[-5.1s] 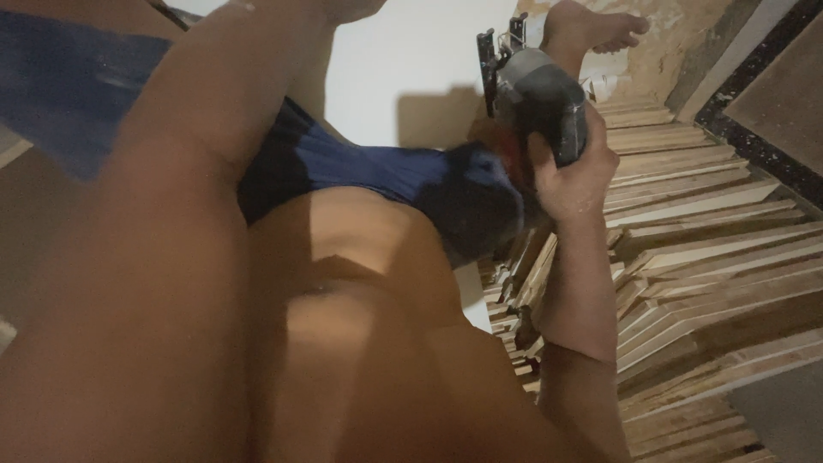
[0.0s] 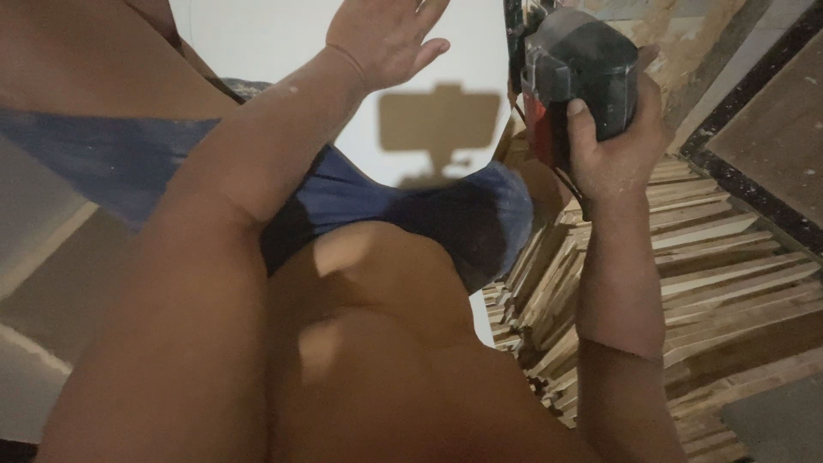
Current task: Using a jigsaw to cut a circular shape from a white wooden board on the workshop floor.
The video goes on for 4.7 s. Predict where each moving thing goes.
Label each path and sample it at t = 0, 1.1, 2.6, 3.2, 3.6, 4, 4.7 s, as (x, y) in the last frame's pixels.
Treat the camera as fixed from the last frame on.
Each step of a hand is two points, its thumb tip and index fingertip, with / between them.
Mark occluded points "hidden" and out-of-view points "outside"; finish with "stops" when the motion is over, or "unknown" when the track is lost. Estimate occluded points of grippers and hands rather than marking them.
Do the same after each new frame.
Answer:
black and red jigsaw: (572, 80) (579, 60) (589, 15) outside outside outside outside
white wooden board: hidden (366, 78) (371, 69) (402, 79) (407, 75) (409, 74) (409, 68)
right hand: (579, 103)/(622, 70) (589, 76)/(634, 38) (601, 34)/outside (609, 5)/outside outside outside outside

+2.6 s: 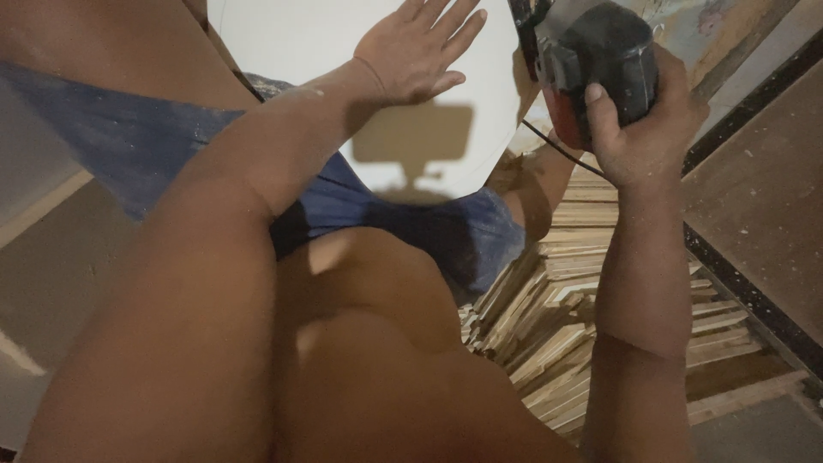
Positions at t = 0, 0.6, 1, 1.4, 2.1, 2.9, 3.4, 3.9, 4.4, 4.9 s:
black and red jigsaw: (589, 71) (592, 47) (595, 34) (594, 25) (598, 13) outside outside outside outside outside
white wooden board: (379, 84) (408, 98) (412, 95) (414, 94) (414, 89) (414, 82) (416, 81) (412, 78) (405, 64) (411, 67)
left hand: (464, 80)/(483, 14) (470, 80)/(491, 12) (473, 79)/(494, 10) (475, 80)/(497, 11) (477, 81)/(498, 11) (477, 82)/(498, 10) (477, 84)/(498, 14) (477, 85)/(497, 13) (471, 86)/(491, 17) (480, 85)/(496, 17)
right hand: (598, 89)/(638, 50) (609, 66)/(651, 22) (610, 52)/(655, 5) (611, 44)/outside (613, 32)/outside (612, 16)/outside (607, 10)/outside (602, 2)/outside outside outside

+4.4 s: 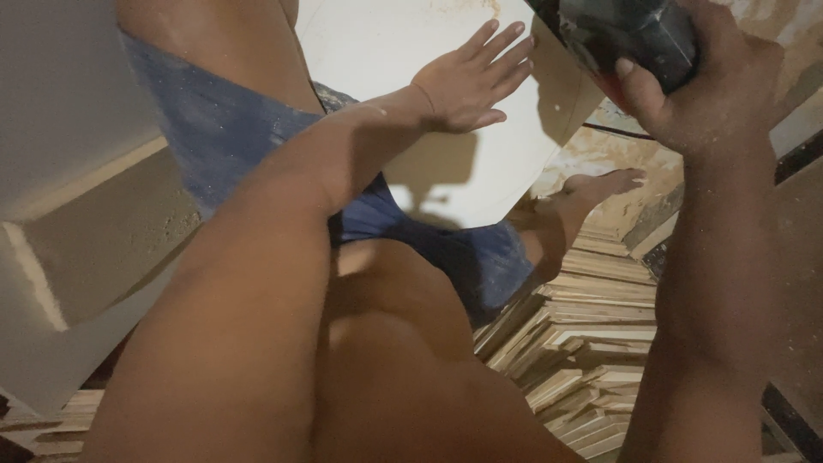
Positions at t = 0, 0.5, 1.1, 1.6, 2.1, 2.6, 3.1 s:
black and red jigsaw: (620, 39) (623, 34) (626, 20) (627, 17) (605, 32) (577, 29) outside
white wooden board: (444, 93) (449, 96) (457, 97) (462, 99) (448, 95) (436, 62) (430, 52)
left hand: (501, 122)/(530, 63) (510, 122)/(534, 65) (514, 120)/(540, 63) (516, 122)/(540, 66) (510, 137)/(537, 89) (488, 158)/(511, 119) (465, 186)/(485, 162)
right hand: (627, 61)/(670, 9) (625, 46)/(680, 1) (637, 39)/outside (631, 33)/outside (614, 34)/outside (585, 30)/outside outside

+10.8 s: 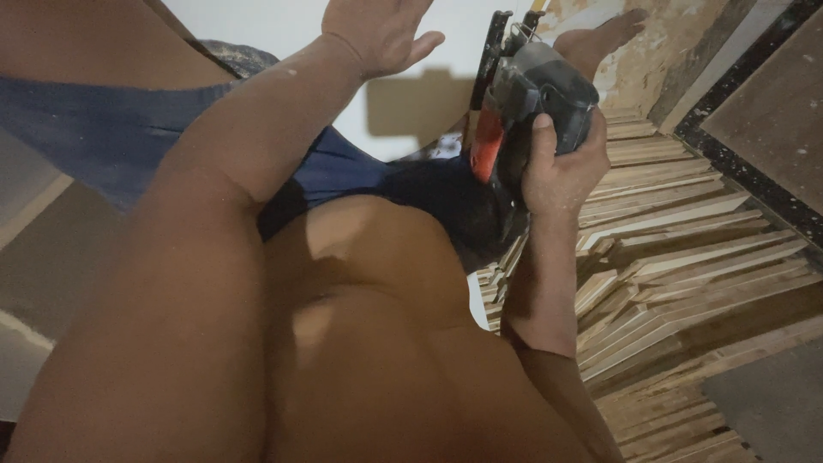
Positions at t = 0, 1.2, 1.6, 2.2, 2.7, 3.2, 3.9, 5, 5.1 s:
black and red jigsaw: (530, 103) (543, 83) (548, 75) (551, 60) (555, 46) (562, 33) (569, 16) outside outside
white wooden board: hidden hidden hidden hidden (358, 48) (359, 45) (358, 39) (355, 25) (354, 26)
right hand: (547, 119)/(576, 100) (561, 96)/(591, 76) (568, 88)/(599, 63) (574, 73)/(606, 44) (579, 59)/(606, 26) (583, 47)/(621, 11) (588, 23)/outside outside outside

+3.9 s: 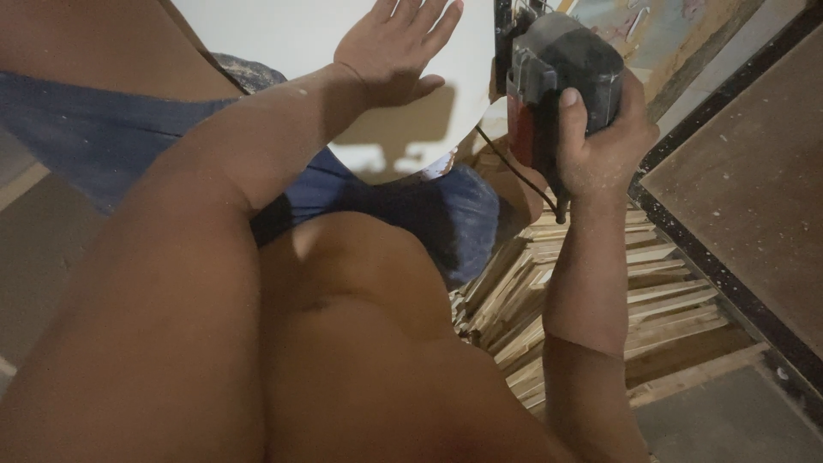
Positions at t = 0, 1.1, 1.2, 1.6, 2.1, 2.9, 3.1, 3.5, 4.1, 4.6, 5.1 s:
black and red jigsaw: (558, 85) (568, 53) (570, 48) (575, 39) (574, 25) (579, 6) (580, 0) outside outside outside outside
white wooden board: (360, 67) (359, 54) (358, 55) (361, 52) (363, 53) (366, 52) (367, 51) (377, 50) (383, 48) (397, 52) (400, 52)
left hand: (437, 85)/(458, 5) (445, 87)/(464, 5) (444, 87)/(465, 5) (445, 84)/(466, 3) (445, 87)/(465, 7) (444, 89)/(468, 8) (444, 87)/(468, 4) (444, 85)/(470, 1) (452, 86)/(478, 2) (459, 84)/outside (462, 85)/(486, 2)
right hand: (574, 95)/(604, 64) (585, 62)/(615, 28) (587, 59)/(616, 22) (588, 48)/(617, 13) (582, 34)/outside (588, 9)/outside (589, 2)/outside outside outside outside outside

